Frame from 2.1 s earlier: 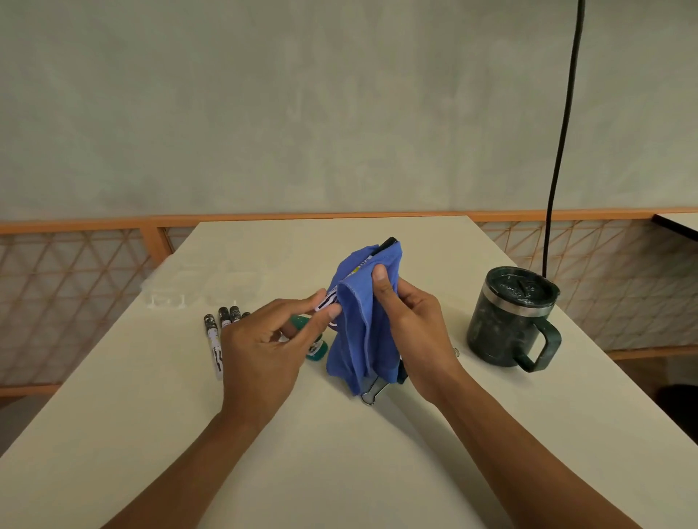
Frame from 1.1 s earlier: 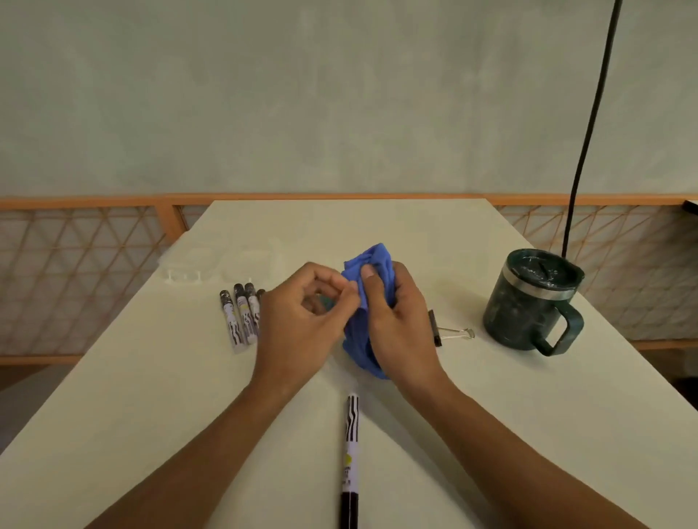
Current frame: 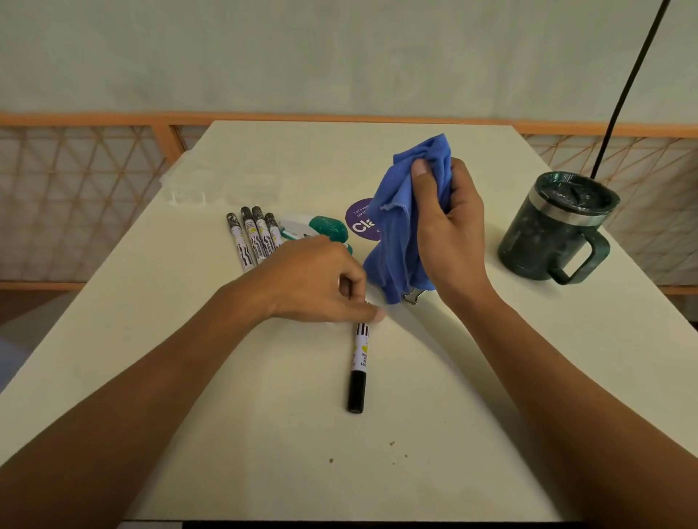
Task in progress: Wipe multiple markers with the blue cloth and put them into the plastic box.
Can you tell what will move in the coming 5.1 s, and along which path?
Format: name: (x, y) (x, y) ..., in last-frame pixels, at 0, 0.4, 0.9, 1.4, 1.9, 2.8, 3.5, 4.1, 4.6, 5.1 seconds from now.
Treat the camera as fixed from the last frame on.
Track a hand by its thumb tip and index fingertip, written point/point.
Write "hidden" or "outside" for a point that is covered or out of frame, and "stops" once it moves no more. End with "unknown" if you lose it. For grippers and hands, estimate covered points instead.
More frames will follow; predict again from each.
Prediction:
blue cloth: (404, 218) (400, 215) (436, 181) (374, 244) (409, 226) (374, 226) (399, 212) (414, 207) (374, 233) (403, 219)
white marker with black cap: (359, 358) (360, 352) (342, 293) (349, 241) (384, 206) (385, 171) (397, 182) (385, 191) (393, 180) (389, 194)
left hand: (385, 314)/(349, 312) (381, 340)/(344, 344) (344, 282)/(333, 299) (347, 238)/(331, 249) (363, 239)/(355, 228) (345, 212)/(339, 205) (348, 210)/(341, 200) (350, 211)/(335, 204) (332, 212)/(327, 218) (355, 216)/(344, 206)
right hand: (422, 166)/(411, 179) (420, 158)/(419, 159) (453, 112)/(440, 124) (361, 190)/(350, 180) (430, 155)/(422, 154) (380, 194)/(380, 168) (429, 149)/(412, 153) (457, 135)/(430, 140) (378, 178)/(382, 175) (431, 152)/(419, 147)

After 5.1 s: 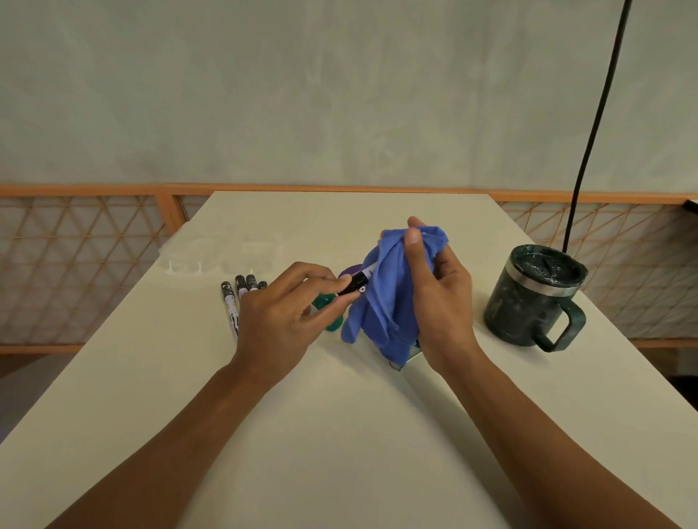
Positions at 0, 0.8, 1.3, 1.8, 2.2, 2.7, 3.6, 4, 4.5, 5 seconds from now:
blue cloth: (390, 292) (378, 320) (379, 325) (382, 307) (390, 304) (405, 295) (367, 305) (365, 295) (370, 299) (358, 296)
white marker with black cap: (376, 269) (360, 263) (338, 287) (335, 265) (343, 268) (345, 269) (345, 264) (319, 251) (247, 214) (179, 197)
left hand: (345, 290)/(334, 281) (312, 267)/(311, 248) (297, 257)/(300, 255) (286, 253)/(286, 245) (304, 268)/(303, 257) (307, 271)/(307, 256) (330, 302)/(324, 289) (310, 281)/(306, 274) (247, 246)/(245, 242) (182, 220)/(170, 220)
right hand: (412, 234)/(402, 227) (363, 268)/(363, 299) (348, 287)/(349, 283) (383, 259)/(381, 249) (406, 254)/(392, 246) (417, 246)/(419, 250) (356, 272)/(363, 259) (366, 251)/(365, 244) (385, 244)/(371, 243) (366, 248)/(356, 247)

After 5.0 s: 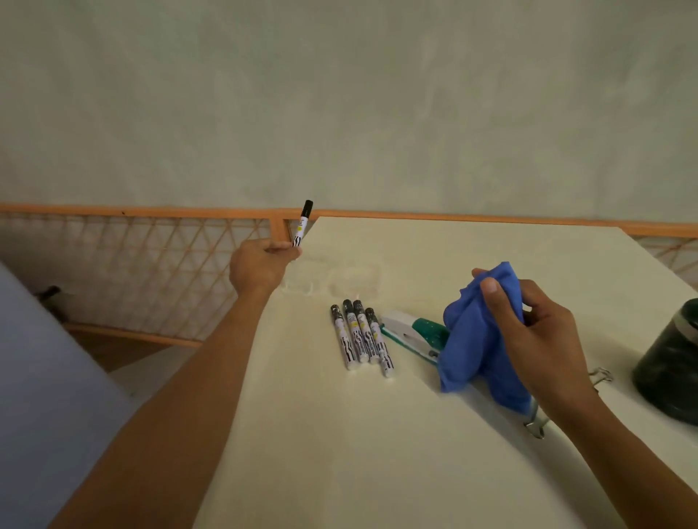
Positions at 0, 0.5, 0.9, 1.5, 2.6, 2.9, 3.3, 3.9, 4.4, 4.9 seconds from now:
blue cloth: (482, 338) (481, 340) (485, 340) (487, 340) (506, 337) (495, 337) (503, 333) (498, 327) (498, 331) (498, 335)
white marker with black cap: (302, 225) (302, 251) (303, 255) stops
white marker with black cap: (344, 336) (344, 336) (344, 336) (344, 336) (343, 336) (334, 320) (448, 284) (464, 295) (466, 300) (461, 301)
left hand: (303, 246)/(292, 244) (301, 267)/(292, 265) (306, 273)/(287, 266) (298, 273)/(284, 269) (354, 324)/(329, 341) (352, 312)/(325, 334) (448, 303)/(435, 307) (463, 306)/(456, 303) (462, 315)/(456, 312) (461, 313)/(452, 306)
right hand: (495, 287)/(480, 285) (494, 290)/(481, 282) (499, 287)/(486, 279) (501, 286)/(492, 279) (535, 281)/(525, 283) (519, 289)/(505, 285) (526, 287)/(527, 273) (513, 286)/(525, 270) stops

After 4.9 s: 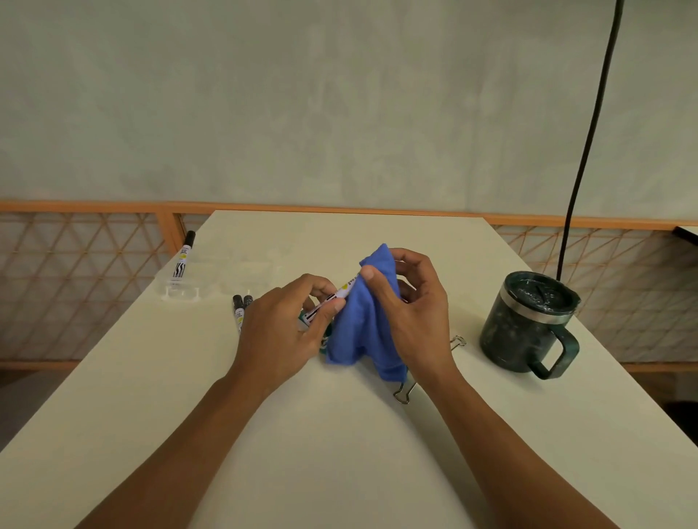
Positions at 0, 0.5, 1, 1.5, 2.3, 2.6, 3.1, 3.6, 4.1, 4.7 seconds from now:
blue cloth: (368, 316) (375, 318) (383, 321) (378, 325) (377, 314) (385, 318) (386, 318) (377, 319) (385, 317) (387, 319)
white marker with black cap: (346, 289) (350, 290) (354, 294) (358, 297) (353, 288) (356, 290) (357, 295) (353, 290) (350, 285) (364, 293)
left hand: (336, 299)/(328, 293) (336, 300)/(321, 297) (343, 304)/(327, 301) (351, 310)/(334, 306) (333, 308)/(330, 298) (337, 309)/(332, 296) (344, 317)/(335, 300) (335, 312)/(328, 298) (326, 304)/(316, 294) (343, 313)/(339, 304)
right hand: (374, 267)/(387, 255) (394, 261)/(395, 255) (410, 263)/(402, 266) (398, 275)/(399, 270) (382, 275)/(394, 258) (409, 274)/(395, 265) (399, 278)/(401, 267) (383, 272)/(392, 269) (407, 265)/(397, 270) (407, 269)/(403, 272)

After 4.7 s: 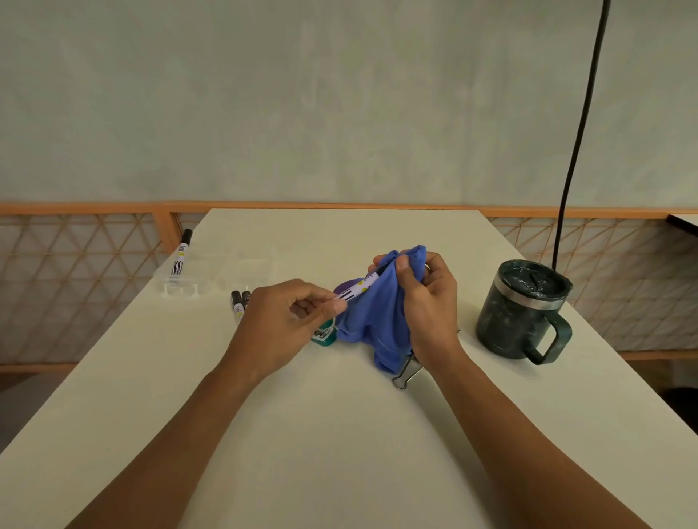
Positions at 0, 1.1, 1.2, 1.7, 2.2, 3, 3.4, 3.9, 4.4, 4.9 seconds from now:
blue cloth: (384, 310) (365, 325) (359, 325) (359, 326) (368, 336) (376, 317) (376, 312) (365, 320) (367, 317) (379, 315)
white marker with black cap: (361, 286) (355, 276) (346, 282) (330, 287) (318, 273) (331, 258) (328, 261) (320, 264) (296, 262) (307, 277)
left hand: (340, 304)/(336, 296) (307, 264)/(307, 270) (306, 256)/(308, 267) (310, 251)/(313, 264) (279, 249)/(290, 249) (288, 263)/(292, 252) (282, 264)/(290, 249) (282, 262)/(281, 240) (292, 261)/(288, 252) (309, 272)/(308, 256)
right hand: (402, 259)/(399, 263) (349, 272)/(350, 289) (338, 281)/(344, 294) (327, 295)/(338, 304) (348, 274)/(350, 302) (397, 252)/(372, 265) (397, 250)/(382, 249) (368, 272)/(356, 263) (373, 260)/(374, 262) (373, 268)/(368, 254)

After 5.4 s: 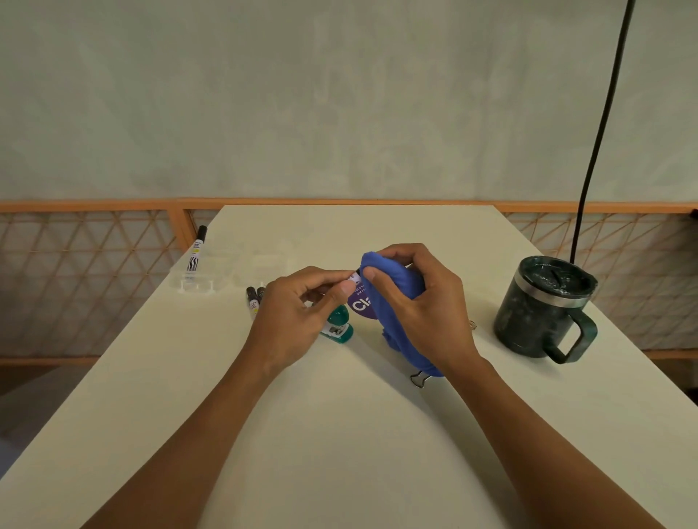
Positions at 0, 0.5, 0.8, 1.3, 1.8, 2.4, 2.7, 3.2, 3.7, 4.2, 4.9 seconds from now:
blue cloth: (397, 313) (396, 311) (389, 306) (397, 310) (398, 310) (408, 314) (402, 314) (383, 317) (386, 324) (388, 302) (382, 298)
white marker with black cap: (345, 286) (343, 280) (344, 283) (342, 286) (343, 275) (336, 274) (343, 282) (342, 285) (358, 301) stops
left hand: (345, 284)/(348, 272) (339, 279)/(346, 273) (340, 279)/(346, 276) (340, 280)/(348, 275) (340, 279)/(340, 265) (340, 276)/(331, 260) (349, 286)/(342, 270) (348, 290)/(344, 274) (349, 289)/(351, 287) (352, 303)/(356, 305) (361, 306)/(362, 302)
right hand: (376, 268)/(382, 254) (386, 269)/(386, 254) (376, 278)/(375, 255) (390, 268)/(384, 248) (388, 279)/(381, 259) (410, 267)/(418, 257) (403, 261)/(396, 249) (401, 272)/(384, 255) (395, 272)/(387, 265) (409, 254)/(415, 236) (376, 282)/(380, 253)

